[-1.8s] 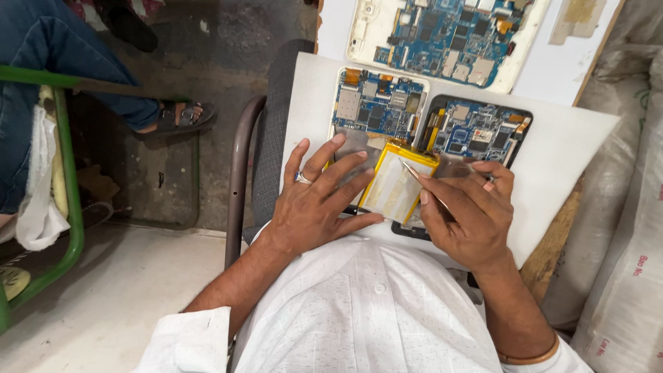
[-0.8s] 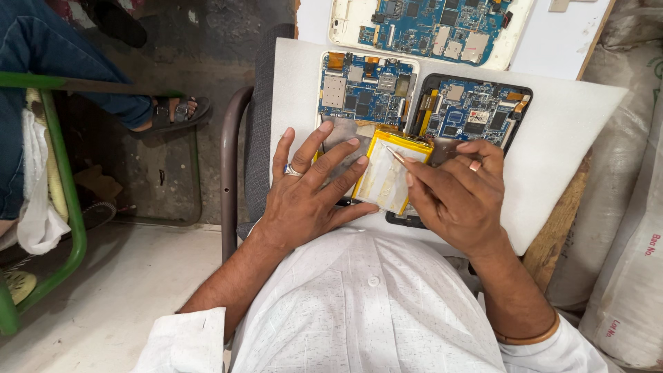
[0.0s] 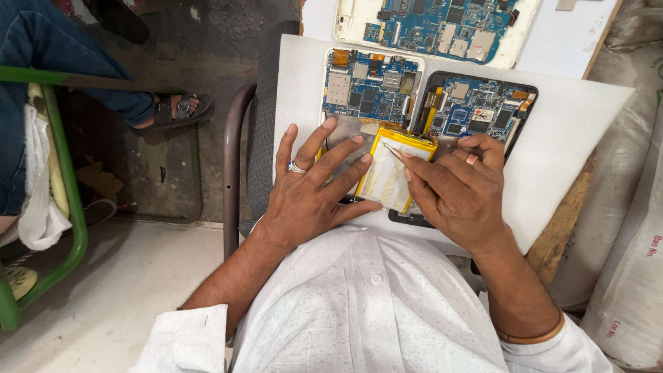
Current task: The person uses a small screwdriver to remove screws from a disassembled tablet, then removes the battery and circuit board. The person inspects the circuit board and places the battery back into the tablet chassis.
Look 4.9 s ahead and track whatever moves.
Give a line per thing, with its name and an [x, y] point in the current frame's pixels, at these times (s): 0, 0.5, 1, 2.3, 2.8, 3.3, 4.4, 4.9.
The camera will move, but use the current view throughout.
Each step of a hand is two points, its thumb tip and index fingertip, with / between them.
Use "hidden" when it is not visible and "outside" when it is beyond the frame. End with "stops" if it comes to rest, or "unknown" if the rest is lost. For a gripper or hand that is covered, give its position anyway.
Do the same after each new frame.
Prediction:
small copper screwdriver: [409, 165] [423, 166] [423, 167] [419, 162] [418, 162] [421, 166] stops
left hand: [378, 215]/[372, 164] [371, 183]/[369, 157] [370, 154]/[381, 144] [347, 217]/[344, 209] [320, 240]/[318, 232] [294, 143]/[292, 133] [289, 162]/[283, 162] [359, 214]/[352, 189]
right hand: [407, 169]/[407, 159] [419, 170]/[420, 158] stops

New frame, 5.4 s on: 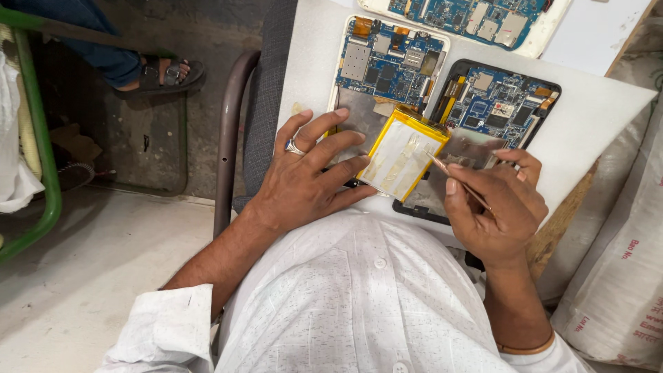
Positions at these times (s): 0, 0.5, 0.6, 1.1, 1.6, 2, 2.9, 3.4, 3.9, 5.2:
small copper screwdriver: [460, 184] [411, 200] [408, 197] [402, 194] [456, 191] [466, 182] [418, 205] [413, 202] [412, 203] [426, 209]
left hand: [372, 198]/[362, 168] [374, 200]/[362, 169] [373, 201]/[363, 170] [373, 201]/[363, 172] [374, 199]/[361, 172] [375, 200]/[363, 170] [378, 203]/[375, 163] stops
right hand: [452, 177]/[455, 170] [406, 201]/[410, 197] [402, 200]/[406, 195] [395, 193]/[399, 191] [441, 179]/[447, 178] [452, 173]/[459, 170] [417, 205]/[423, 210] [409, 200]/[416, 204] [410, 202]/[417, 206] [424, 208]/[433, 214]

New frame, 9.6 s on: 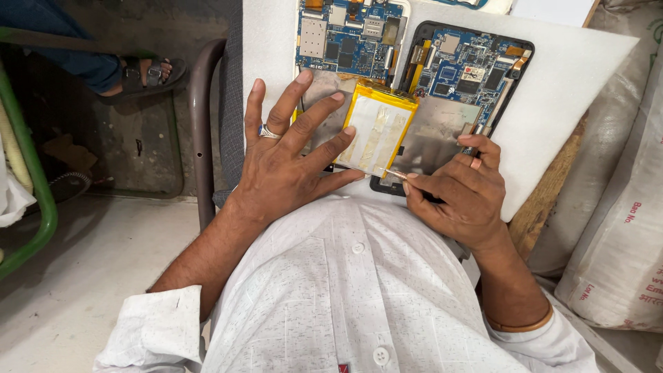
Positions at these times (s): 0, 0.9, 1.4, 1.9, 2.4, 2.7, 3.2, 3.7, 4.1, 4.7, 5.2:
small copper screwdriver: [412, 181] [458, 168] [459, 169] [461, 166] [473, 151] [478, 152] [453, 146] [424, 133] stops
left hand: [361, 184]/[349, 143] [364, 177]/[378, 167] [374, 180]/[383, 173] [384, 173]/[392, 154] [384, 164]/[390, 153] [379, 164]/[385, 148] [382, 180]/[386, 168] [385, 172]/[387, 157] [382, 165]/[385, 150] [383, 157]/[387, 147] [384, 124]/[378, 117]
right hand: [408, 181]/[414, 185] [451, 163]/[459, 159] [448, 167]/[456, 161] [447, 164]/[458, 159] [465, 154]/[469, 144] [465, 154]/[467, 145] [448, 158]/[447, 154] [395, 163]/[412, 145] stops

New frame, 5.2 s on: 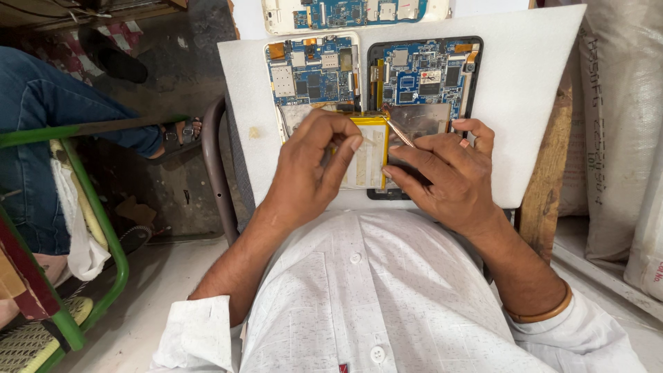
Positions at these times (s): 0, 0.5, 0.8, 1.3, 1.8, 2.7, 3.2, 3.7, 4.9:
small copper screwdriver: [405, 139] [407, 139] [408, 134] [411, 134] [414, 136] [410, 148] [405, 170] [473, 150] [474, 146]
yellow-edged silver battery: [359, 151] [363, 152] [367, 148] [371, 148] [373, 149] [364, 145] [358, 145] [389, 160] [408, 154]
left hand: [356, 141]/[352, 136] [216, 135]/[218, 129] [239, 152]/[238, 142] [262, 159]/[256, 152] [266, 162]/[244, 175] [348, 194]/[335, 155] [352, 196]/[340, 155] [389, 222]/[392, 182] [380, 205]/[378, 167]
right hand: [384, 174]/[394, 155] [389, 172]/[400, 154] [393, 172]/[401, 152] [395, 173]/[404, 152] [397, 172]/[406, 154] [392, 177]/[402, 158] [381, 190]/[387, 161] [442, 165]/[454, 144] [438, 158]/[455, 138]

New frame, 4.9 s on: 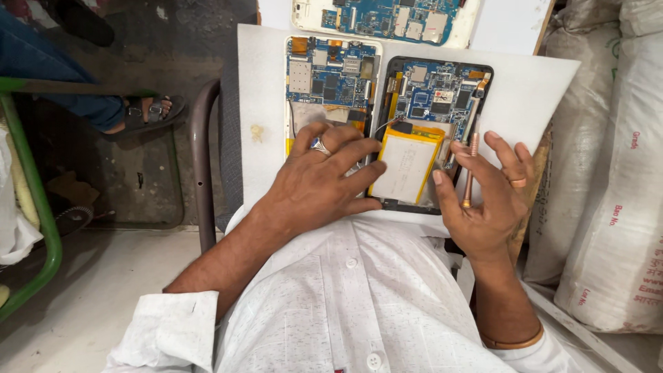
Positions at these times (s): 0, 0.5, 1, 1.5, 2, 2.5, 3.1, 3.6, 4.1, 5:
small copper screwdriver: [471, 166] [472, 158] [499, 140] [477, 144] [475, 142] [476, 148] [469, 147] [475, 148] [470, 141] [466, 120]
loose blue L-shaped circuit board: [368, 15] [368, 15] [368, 15] [368, 15] [368, 15] [368, 15] outside outside [382, 128] [391, 151]
left hand: [375, 209]/[380, 171] [383, 208]/[379, 179] [370, 202]/[370, 178] [379, 208]/[380, 173] [380, 203]/[383, 169] [366, 97]/[351, 38] [410, 38]/outside [390, 28]/outside [374, 177]/[363, 72] [345, 140]/[356, 99]
right hand: [436, 171]/[457, 156] [439, 166]/[459, 146] [460, 155]/[492, 128] [430, 163]/[467, 133] [425, 167]/[462, 132] [428, 166]/[465, 137] [427, 165]/[459, 136] [433, 166]/[465, 139] [447, 170]/[463, 137] [465, 146]/[468, 141]

